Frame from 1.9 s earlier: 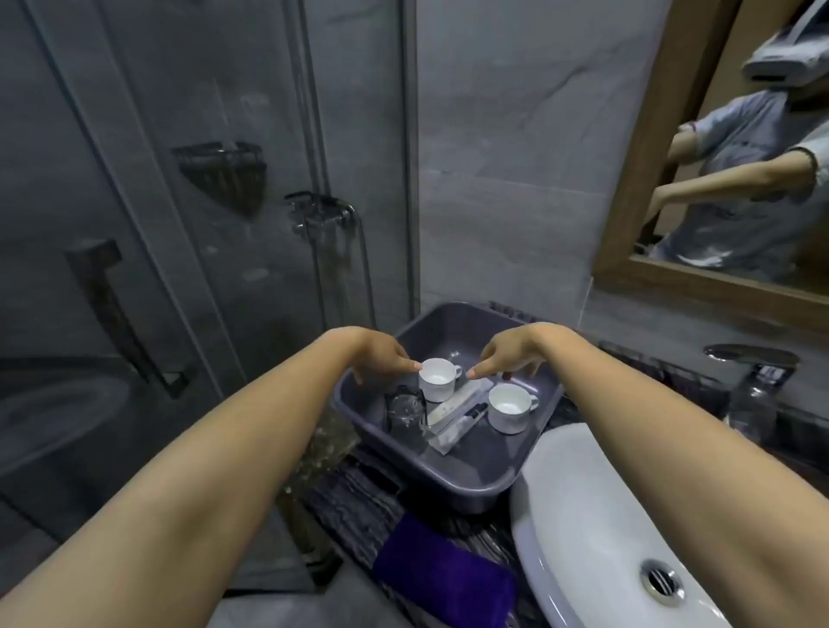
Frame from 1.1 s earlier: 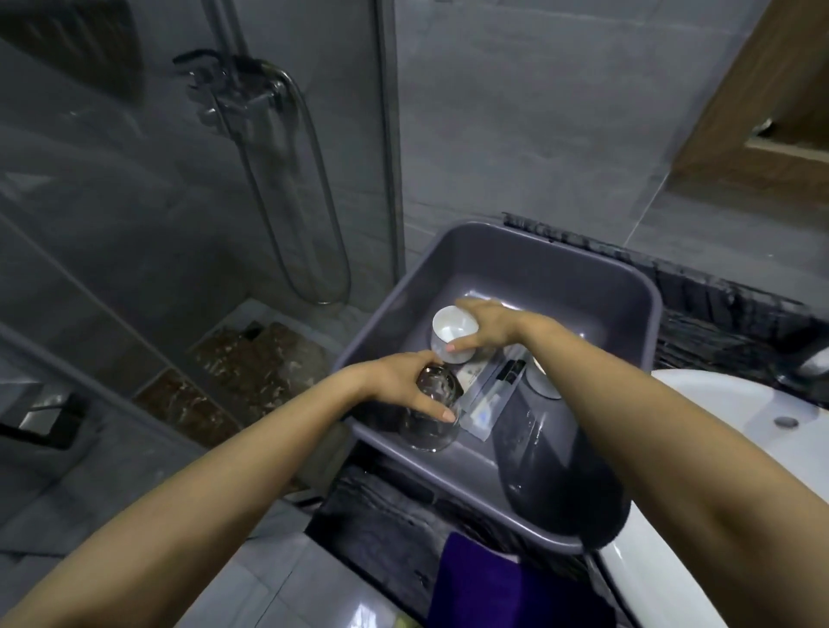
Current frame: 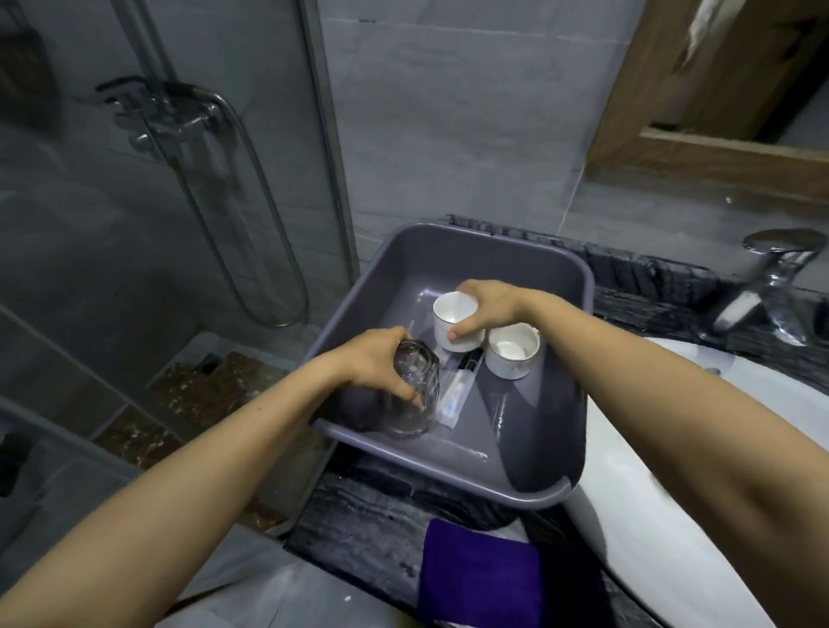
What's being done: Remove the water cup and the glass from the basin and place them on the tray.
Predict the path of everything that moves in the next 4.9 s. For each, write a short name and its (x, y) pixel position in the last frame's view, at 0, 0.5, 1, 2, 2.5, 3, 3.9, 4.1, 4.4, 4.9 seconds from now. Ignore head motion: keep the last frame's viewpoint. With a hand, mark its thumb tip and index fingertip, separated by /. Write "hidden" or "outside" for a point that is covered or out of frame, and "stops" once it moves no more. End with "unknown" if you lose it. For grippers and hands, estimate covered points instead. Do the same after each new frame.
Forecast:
clear faceted drinking glass: (412, 385) (491, 329) (672, 302) outside outside outside outside outside outside outside
white cup with handle: (457, 320) (576, 296) outside outside outside outside outside outside outside outside
left hand: (420, 405)/(413, 354) (498, 347)/(496, 295) (689, 323)/(678, 261) outside outside outside outside outside outside outside
right hand: (448, 335)/(456, 306) (565, 313)/(566, 271) (827, 352)/(823, 302) outside outside outside outside outside outside outside

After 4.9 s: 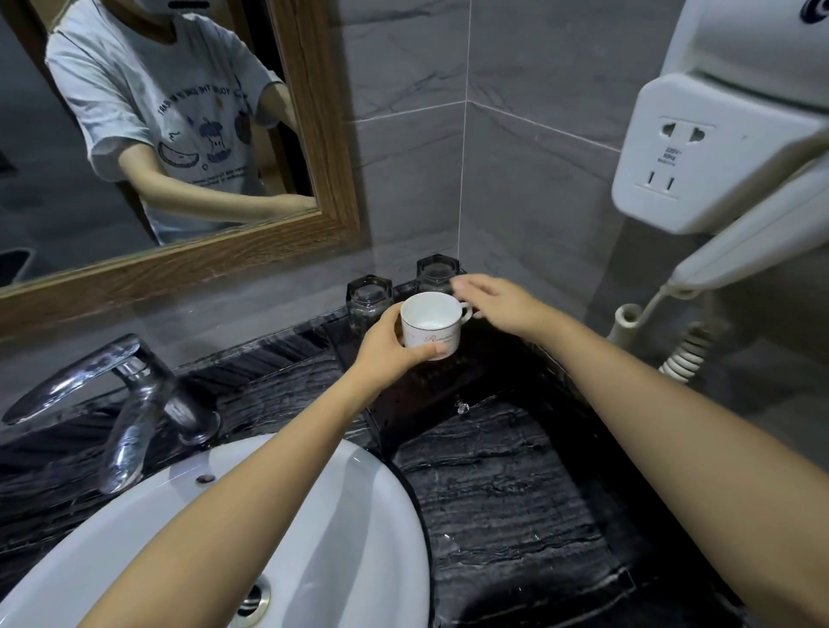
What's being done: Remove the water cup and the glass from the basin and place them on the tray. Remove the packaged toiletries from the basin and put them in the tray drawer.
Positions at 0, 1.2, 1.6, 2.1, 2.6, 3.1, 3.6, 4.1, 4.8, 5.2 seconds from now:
white cup with handle: (431, 325) (468, 334) stops
left hand: (446, 350)/(419, 305) (480, 359)/(448, 315) (450, 356)/(414, 325) (338, 476)/(319, 441) outside outside outside outside outside outside
right hand: (455, 289)/(449, 284) (498, 322)/(494, 319) (497, 351)/(506, 337) (387, 491)/(421, 436) outside outside outside outside outside outside

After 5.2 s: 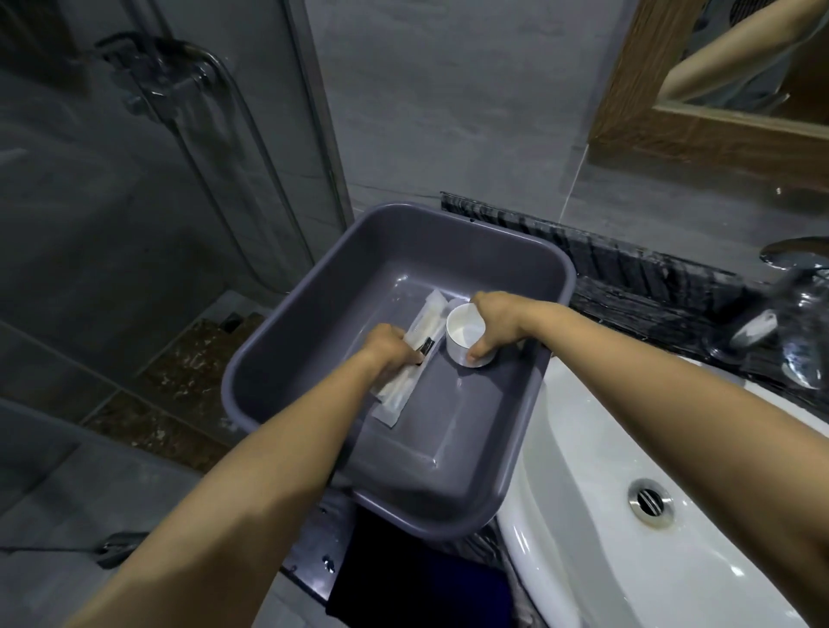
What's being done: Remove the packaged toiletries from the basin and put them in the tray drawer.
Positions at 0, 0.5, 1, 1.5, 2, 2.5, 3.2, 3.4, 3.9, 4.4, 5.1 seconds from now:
white cup with handle: (468, 334) (462, 312) (526, 266) outside outside outside outside outside outside stops
toothbrush packet with black label: (413, 368) (416, 338) (465, 287) (764, 295) outside outside outside outside outside outside outside
cream comb in white packet: (413, 341) (401, 330) (441, 278) (721, 277) outside outside outside outside outside outside outside
left hand: (423, 359)/(417, 354) (418, 348)/(420, 338) (466, 293)/(473, 284) (765, 309)/(775, 309) outside outside outside outside outside outside outside
right hand: (467, 361)/(475, 314) (458, 335)/(473, 291) (512, 286)/(539, 250) outside outside outside outside outside outside outside outside

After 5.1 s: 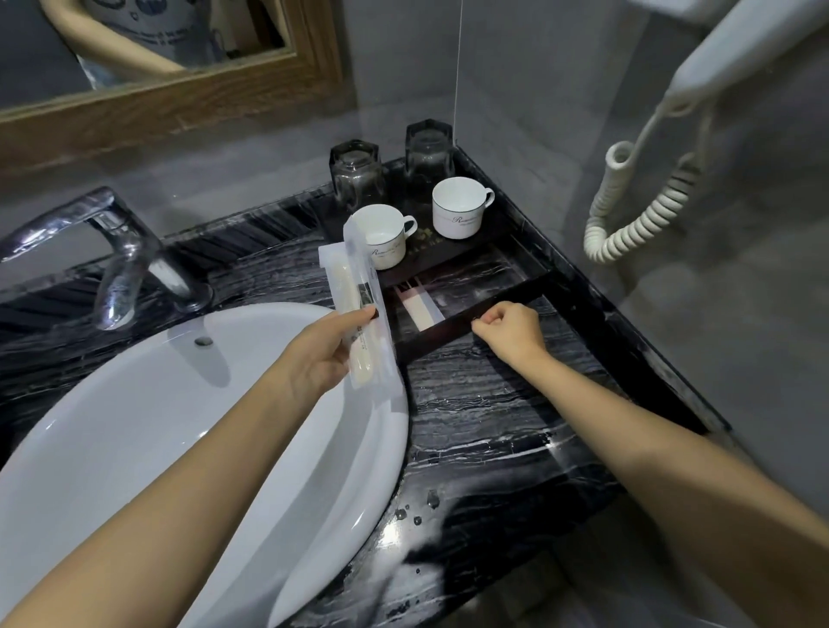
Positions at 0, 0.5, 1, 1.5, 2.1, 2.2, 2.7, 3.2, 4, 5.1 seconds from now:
toothbrush packet with black label: (370, 303) (450, 314) (493, 304) (501, 282) (473, 249) (476, 247) (481, 252) (479, 267) stops
cream comb in white packet: (348, 311) (418, 320) (441, 308) (415, 311) (418, 280) (422, 280) (431, 276) (432, 285) (487, 261) (456, 299)
left hand: (379, 312)/(378, 307) (434, 320)/(432, 314) (448, 317)/(450, 310) (428, 324)/(439, 318) (434, 319)/(443, 311) (436, 320)/(445, 313) (437, 319)/(446, 310) (429, 316)/(441, 314) (457, 343)/(454, 329) (467, 378)/(475, 370)
right hand: (478, 321)/(482, 325) (487, 320)/(497, 325) (477, 335)/(479, 346) (508, 302)/(512, 304) (486, 289)/(493, 287) (491, 293)/(497, 289) (497, 301)/(496, 295) (493, 288)/(492, 277) (498, 305)/(497, 302) (489, 328)/(488, 326)

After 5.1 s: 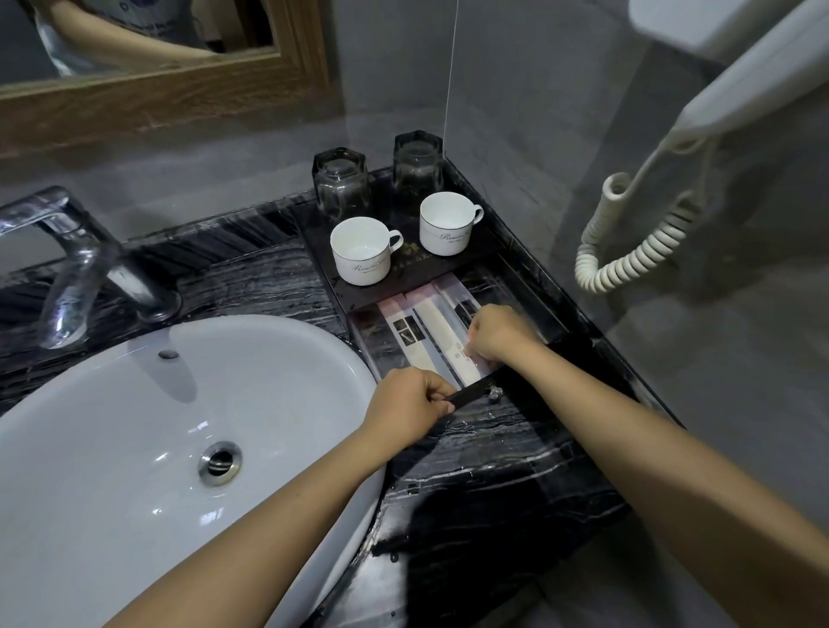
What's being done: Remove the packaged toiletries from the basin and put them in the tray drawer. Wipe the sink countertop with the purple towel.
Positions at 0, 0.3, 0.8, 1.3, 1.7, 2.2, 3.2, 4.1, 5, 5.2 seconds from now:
dark tray drawer with small knob: (459, 334) (457, 334) (456, 333) (458, 337) (457, 334) (448, 318) (426, 295) stops
left hand: (451, 405)/(460, 396) (452, 406)/(459, 396) (450, 404)/(459, 395) (433, 357)/(432, 341) (370, 327)/(362, 297) (378, 323)/(364, 293) (384, 333)/(364, 296) (255, 503)/(259, 461) outside outside
right hand: (474, 349)/(473, 346) (472, 333)/(469, 334) (452, 348)/(456, 326) (501, 390)/(514, 388) (486, 383)/(494, 384) (467, 344)/(474, 345) (430, 305)/(436, 293) (316, 497)/(354, 442) outside outside

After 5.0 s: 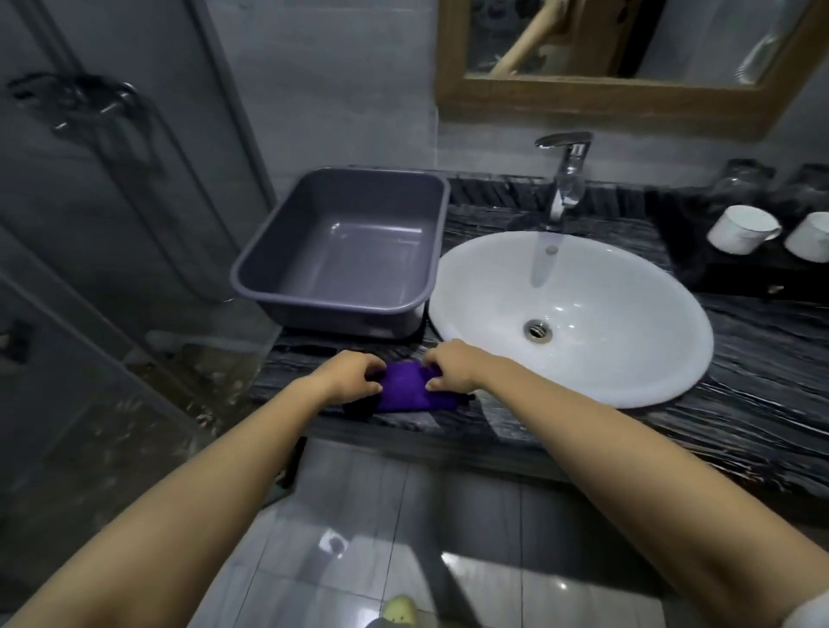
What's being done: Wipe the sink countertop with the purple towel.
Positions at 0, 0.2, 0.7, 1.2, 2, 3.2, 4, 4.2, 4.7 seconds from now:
purple towel: (408, 386) (403, 385) (405, 388) (428, 364) (709, 371) (745, 441) (718, 459) (728, 462) (792, 383)
left hand: (381, 389)/(383, 369) (381, 387)/(378, 359) (382, 375)/(380, 362) (395, 353)/(401, 343) (697, 326)/(713, 323) (768, 393)/(776, 392) (722, 344)/(711, 317) stops
right hand: (426, 385)/(427, 365) (420, 387)/(424, 360) (423, 379)/(426, 361) (451, 347)/(447, 344) outside/(821, 349) outside (786, 453)/(760, 417) (793, 448)/(769, 412) (818, 367)/(816, 336)

